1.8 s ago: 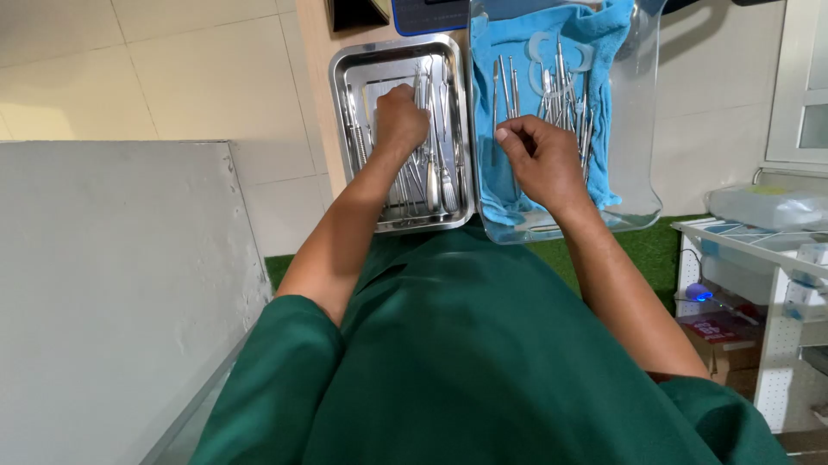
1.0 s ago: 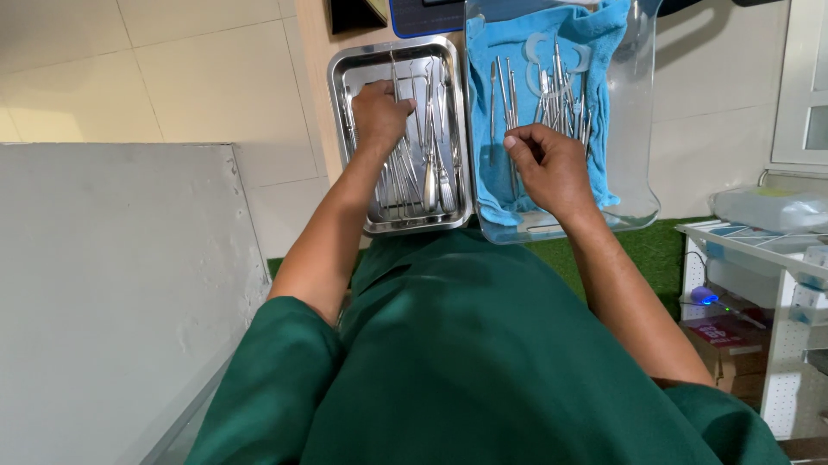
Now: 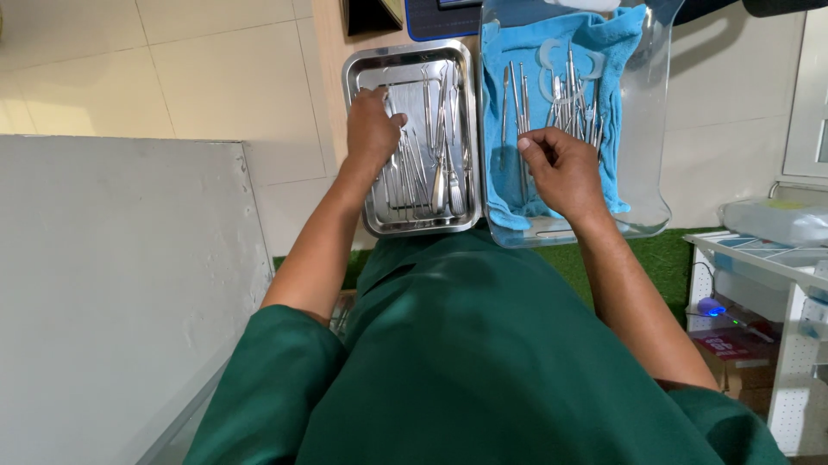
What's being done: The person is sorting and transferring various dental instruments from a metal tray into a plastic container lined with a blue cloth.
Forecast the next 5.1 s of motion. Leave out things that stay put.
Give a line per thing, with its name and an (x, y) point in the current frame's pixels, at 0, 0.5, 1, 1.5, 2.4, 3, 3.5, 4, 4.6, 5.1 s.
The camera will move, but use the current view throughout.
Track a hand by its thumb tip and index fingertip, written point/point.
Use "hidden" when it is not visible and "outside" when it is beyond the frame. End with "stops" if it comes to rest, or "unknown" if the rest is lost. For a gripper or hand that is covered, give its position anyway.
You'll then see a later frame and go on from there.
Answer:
translucent plastic cheek retractor: (571, 65) (571, 65) (571, 65) (571, 65) (571, 65) (588, 41) (640, 1) (633, 4) (632, 4) (628, 9)
bunch of thin steel dental instruments: (573, 111) (573, 111) (573, 111) (573, 111) (573, 111) (573, 111) (591, 111) (591, 113) (578, 112) (546, 126)
left hand: (401, 117)/(385, 88) (400, 104)/(393, 75) (414, 117)/(415, 86) (425, 121)/(435, 98) (590, 157)/(568, 124) (569, 156)/(562, 143) (612, 109)/(586, 96) (617, 113)/(587, 101) (594, 115)/(586, 99) (573, 121)/(565, 104)
right hand: (523, 143)/(523, 142) (523, 146)/(522, 145) (538, 138)/(539, 137) (571, 137)/(577, 136) (607, 96)/(594, 86) (635, 51)/(631, 44) outside outside stops

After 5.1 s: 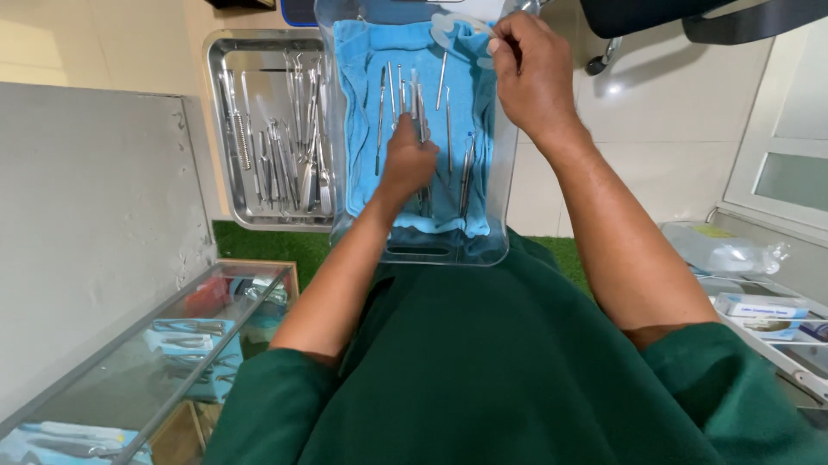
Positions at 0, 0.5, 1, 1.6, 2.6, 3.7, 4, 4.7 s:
translucent plastic cheek retractor: (463, 35) (433, 52) stops
bunch of thin steel dental instruments: (418, 139) (428, 156) (430, 156) (425, 163) (411, 136) (417, 173) (413, 189) (424, 169)
left hand: (429, 142)/(423, 122) (441, 171)/(432, 149) (428, 163)/(428, 151) (421, 184)/(422, 161) (407, 138)/(412, 120) (414, 192)/(407, 170) (406, 214)/(412, 194) (413, 201)/(419, 190)
right hand: (494, 39)/(498, 41) (460, 115)/(461, 104) (431, 170)/(436, 146) (424, 180)/(434, 166) (406, 176)/(396, 189) (408, 178)/(406, 188) (408, 195)/(408, 195) (406, 179)/(401, 173)

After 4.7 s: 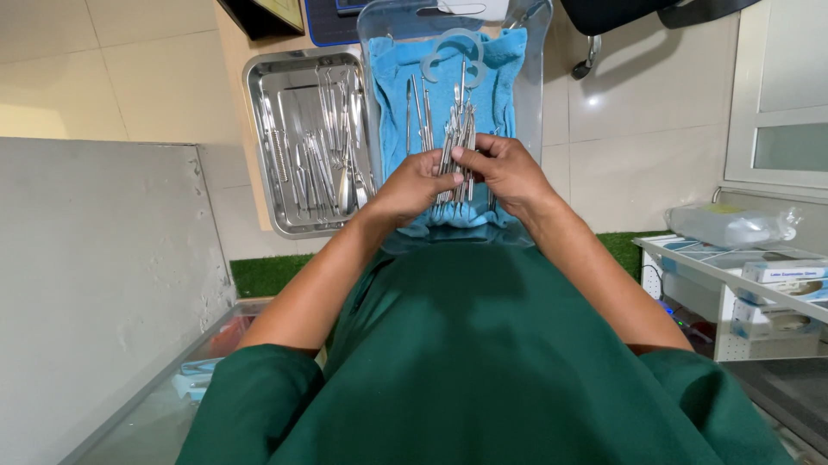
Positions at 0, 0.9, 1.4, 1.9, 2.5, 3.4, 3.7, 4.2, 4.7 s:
bunch of thin steel dental instruments: (457, 158) (465, 156) (333, 163) (219, 161) (195, 171) (254, 143) (253, 136) (225, 138) (206, 134)
left hand: (460, 178)/(464, 168) (463, 173)/(459, 157) (342, 168)/(340, 148) (229, 171)/(232, 160) (206, 184)/(211, 175) (259, 145)/(259, 135) (257, 137)/(248, 128) (227, 138)/(238, 124) (216, 155)/(227, 132)
right hand: (458, 151)/(450, 148) (460, 149)/(459, 152) (336, 148)/(328, 136) (263, 119)/(260, 111) (255, 106)/(253, 99) (281, 101)/(283, 88) (282, 112)/(290, 97) (235, 108)/(229, 89) (216, 115)/(213, 91)

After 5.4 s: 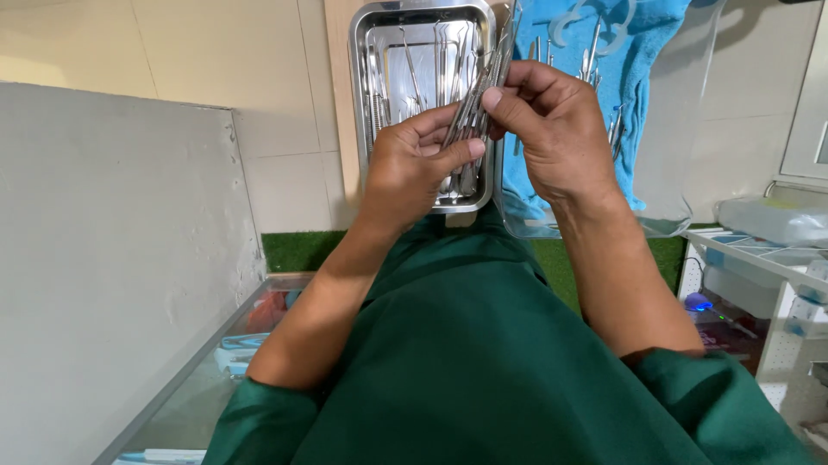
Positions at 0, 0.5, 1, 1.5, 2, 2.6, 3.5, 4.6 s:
bunch of thin steel dental instruments: (476, 110) (500, 114) (518, 186) (536, 185) (532, 174) (504, 150) (432, 126) (430, 104)
left hand: (479, 145)/(477, 106) (500, 155)/(499, 121) (528, 227)/(538, 182) (534, 218)/(547, 170) (535, 187)/(550, 164) (500, 138)/(508, 103) (429, 143)/(433, 125) (398, 97)/(387, 88)
right hand: (490, 94)/(485, 81) (513, 116)/(509, 107) (547, 174)/(542, 154) (551, 179)/(544, 162) (547, 160)/(541, 152) (515, 132)/(511, 142) (420, 111)/(425, 122) (422, 79)/(436, 78)

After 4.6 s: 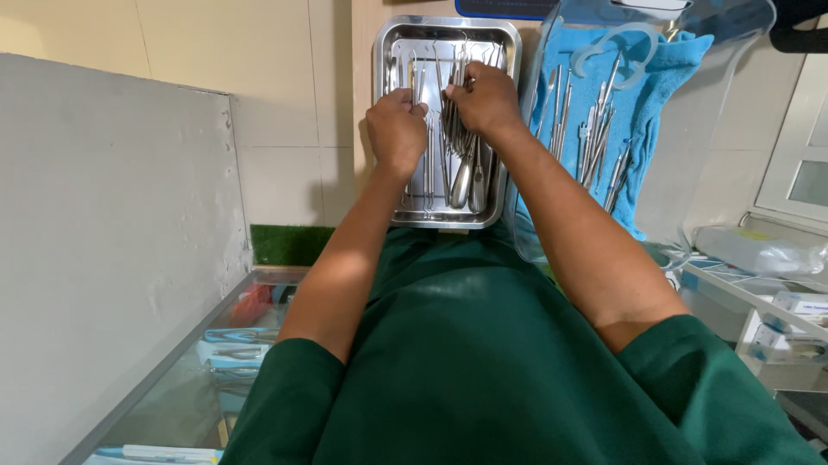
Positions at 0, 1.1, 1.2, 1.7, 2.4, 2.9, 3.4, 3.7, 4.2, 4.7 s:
bunch of thin steel dental instruments: (450, 114) (454, 110) (455, 110) (456, 109) (468, 99) stops
left hand: (423, 106)/(412, 95) (435, 107)/(421, 88) (435, 106)/(419, 88) (411, 101)/(402, 70) (427, 120)/(422, 87) (464, 130)/(465, 116) (622, 188)/(626, 174) (620, 193)/(620, 173) (568, 174)/(552, 153) (572, 162)/(567, 137)
right hand: (448, 89)/(462, 89) (456, 92)/(463, 88) (456, 89)/(460, 84) (463, 100)/(473, 85) (481, 121)/(486, 105) (604, 155)/(622, 142) (628, 159)/(630, 138) (660, 165)/(653, 146) (611, 166)/(612, 154) (579, 157)/(607, 141)

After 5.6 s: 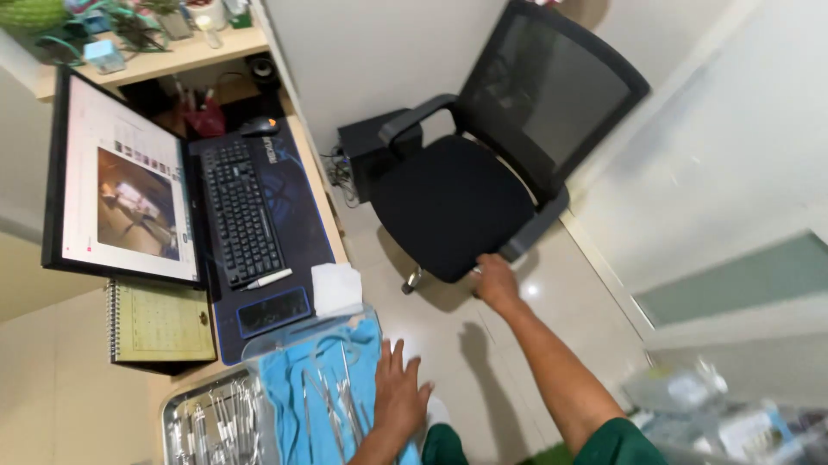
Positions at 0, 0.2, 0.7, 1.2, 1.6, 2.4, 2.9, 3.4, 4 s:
black mesh-back office chair: (481, 187) (498, 172) (489, 170) (488, 190) (478, 194) (463, 193) (443, 200) (411, 293) (411, 293)
left hand: (429, 387)/(418, 358) (442, 367)/(424, 340) (441, 321)/(430, 313) (438, 322)/(427, 309) (436, 322)/(426, 308) (449, 344)/(440, 326) (392, 409)/(381, 381) (369, 435)/(356, 411) (366, 433)/(349, 431)
right hand: (476, 272)/(478, 259) (522, 245)/(518, 236) (534, 240)/(514, 233) (479, 286)/(464, 274) (478, 293)/(461, 282) (444, 286)/(428, 281) (439, 296)/(420, 267) (417, 391)/(416, 383) (374, 434)/(389, 415)

